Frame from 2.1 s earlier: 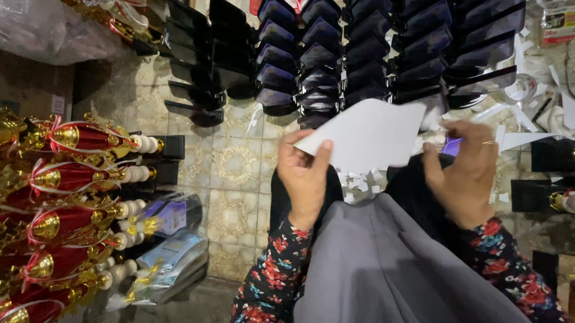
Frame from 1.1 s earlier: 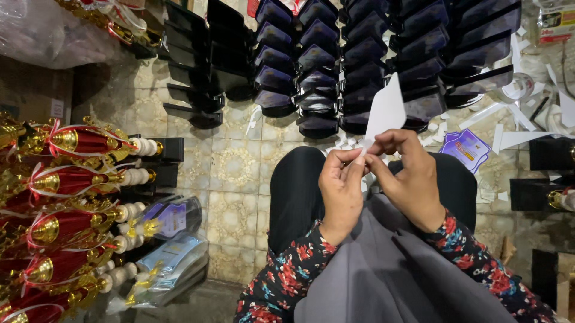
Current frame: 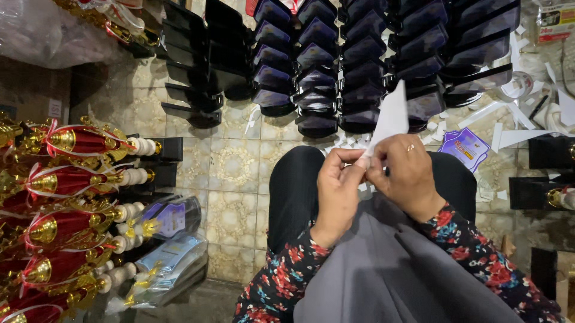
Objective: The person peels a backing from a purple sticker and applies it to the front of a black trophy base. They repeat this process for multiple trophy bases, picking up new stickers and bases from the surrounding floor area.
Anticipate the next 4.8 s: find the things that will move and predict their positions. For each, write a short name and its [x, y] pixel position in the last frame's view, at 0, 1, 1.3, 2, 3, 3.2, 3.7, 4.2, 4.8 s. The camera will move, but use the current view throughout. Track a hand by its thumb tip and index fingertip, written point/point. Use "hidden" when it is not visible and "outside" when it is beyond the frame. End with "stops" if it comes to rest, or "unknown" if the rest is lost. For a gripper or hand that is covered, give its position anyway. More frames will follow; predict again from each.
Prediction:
purple shield-shaped sticker with white back: [391, 117] [381, 128] [399, 124] [392, 124] [371, 131] [360, 143] [360, 140] [365, 151] [372, 145]
left hand: [364, 165]/[365, 157] [352, 161]/[354, 156] [371, 171]/[375, 153] [370, 176]/[369, 155] [348, 160]/[351, 148] [324, 148]/[329, 147] [324, 153]/[322, 147] [343, 191]/[342, 183] [357, 186]/[358, 185]
right hand: [374, 159]/[380, 161] [453, 142]/[476, 125] [373, 164]/[393, 142] [374, 164]/[378, 157] [363, 187]/[371, 188] [416, 181]/[414, 176] [421, 173]/[436, 160] [419, 161]/[418, 150] [410, 151]/[411, 137]

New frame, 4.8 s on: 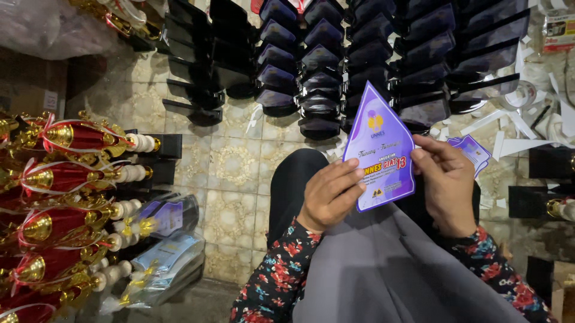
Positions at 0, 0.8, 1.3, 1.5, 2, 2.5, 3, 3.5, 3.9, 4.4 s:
purple shield-shaped sticker with white back: [379, 151] [467, 135] [452, 138] [446, 139] [430, 142] [355, 190] [373, 132] [383, 132] [379, 126] [378, 125]
black trophy base: [234, 72] [234, 72] [234, 72] [233, 72] [228, 127] [326, 160] [361, 160] [363, 151] [369, 144] [373, 140]
left hand: [363, 193]/[365, 191] [222, 138]/[209, 119] [219, 87]/[210, 54] [222, 89]/[218, 78] [204, 115]/[201, 114] [323, 97]/[322, 99] [327, 153]/[345, 153] [333, 144]/[344, 137] [340, 140]/[355, 135] [340, 135]/[358, 131]
right hand: [416, 157]/[418, 144] [481, 139]/[477, 136] unknown

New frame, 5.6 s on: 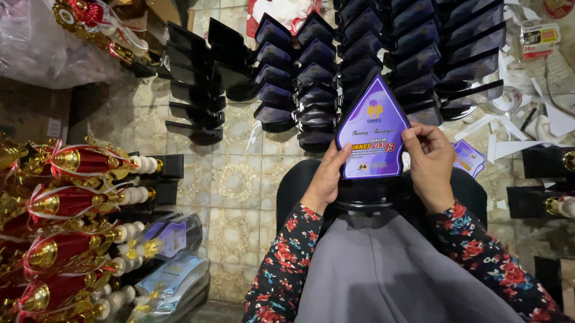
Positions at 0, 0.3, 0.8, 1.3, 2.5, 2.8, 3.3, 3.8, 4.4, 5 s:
purple shield-shaped sticker with white back: [373, 135] [372, 135] [374, 139] [390, 157] [275, 138] [276, 140] [279, 133] [271, 134] stops
black trophy base: [371, 146] [371, 147] [370, 150] [383, 169] [270, 144] [276, 146] [280, 137] [274, 138] stops
left hand: [350, 150]/[353, 136] [349, 149]/[352, 135] [352, 153]/[357, 139] [367, 165]/[371, 148] [269, 138]/[268, 122] [265, 144]/[269, 136] [267, 138]/[271, 130] [277, 142]/[271, 130] [332, 189]/[329, 182] [335, 189]/[332, 181]
right hand: [407, 135]/[410, 137] [407, 135]/[412, 136] [398, 141]/[423, 113] [417, 98]/[412, 118] [391, 145]/[390, 131] [451, 150]/[451, 143] [460, 178]/[460, 174] [455, 198]/[456, 195] [452, 178]/[461, 173] [443, 183]/[459, 170]

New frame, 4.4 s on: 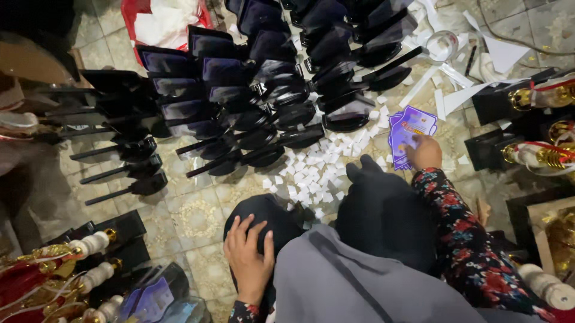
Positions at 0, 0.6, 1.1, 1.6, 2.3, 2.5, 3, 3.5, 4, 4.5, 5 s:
purple shield-shaped sticker with white back: [413, 132] [413, 135] [428, 145] [473, 141] [235, 266] [233, 276] [268, 257] [262, 275] [274, 278] [275, 277] [209, 260]
left hand: [270, 238]/[266, 229] [273, 235]/[268, 227] [269, 247]/[266, 238] [287, 262]/[271, 239] [269, 263]/[263, 236] [269, 258]/[265, 232] [303, 259]/[300, 243] [295, 263]/[300, 256] [300, 264]/[303, 256] [299, 257]/[301, 245] [254, 268]/[252, 259]
right hand: [407, 150]/[415, 140] [399, 158]/[413, 137] [448, 154]/[446, 143] [468, 179]/[489, 174] [312, 284]/[313, 267] [310, 291]/[293, 292] [311, 295]/[302, 291] [315, 304]/[304, 301] [315, 304]/[313, 304] [321, 310]/[309, 306] [312, 283]/[300, 253]

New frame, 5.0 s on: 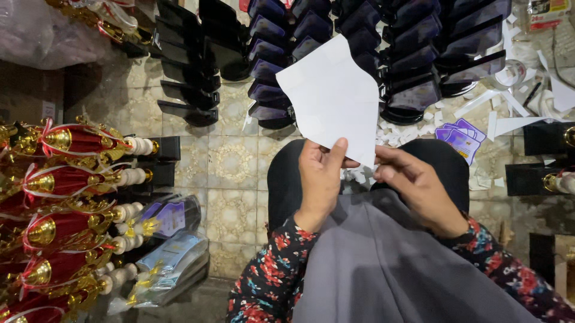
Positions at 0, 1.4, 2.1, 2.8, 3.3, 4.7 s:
purple shield-shaped sticker with white back: [334, 99] [376, 116] [376, 115] [372, 114] [383, 124] [353, 154]
left hand: [343, 143]/[338, 142] [355, 157]/[364, 160] [352, 154]/[360, 153] [354, 155]/[361, 156] [348, 154]/[361, 161] [357, 162]/[344, 155]
right hand: [384, 177]/[376, 155] [365, 153]/[375, 137] [367, 147]/[373, 149] [364, 155]/[369, 150] [367, 159]/[373, 158] [390, 147]/[396, 133]

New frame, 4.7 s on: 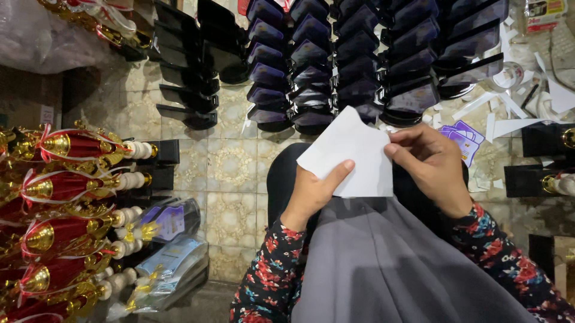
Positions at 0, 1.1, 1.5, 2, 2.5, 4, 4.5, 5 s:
purple shield-shaped sticker with white back: [352, 158] [353, 167] [349, 169] [348, 160] [342, 158] [370, 177] [371, 185] [369, 187]
left hand: [356, 165]/[343, 159] [349, 170]/[350, 158] [352, 173]/[353, 161] [345, 164]/[345, 152] [332, 159]/[331, 148] [364, 167]/[374, 157] [364, 168]/[369, 153] [362, 173]/[368, 158]
right hand: [389, 151]/[395, 136] [383, 168]/[386, 156] [383, 168]/[383, 159] [375, 156]/[377, 153] [430, 138]/[428, 139] [380, 158]/[384, 160] [378, 157]/[384, 152] [377, 158]/[381, 157]

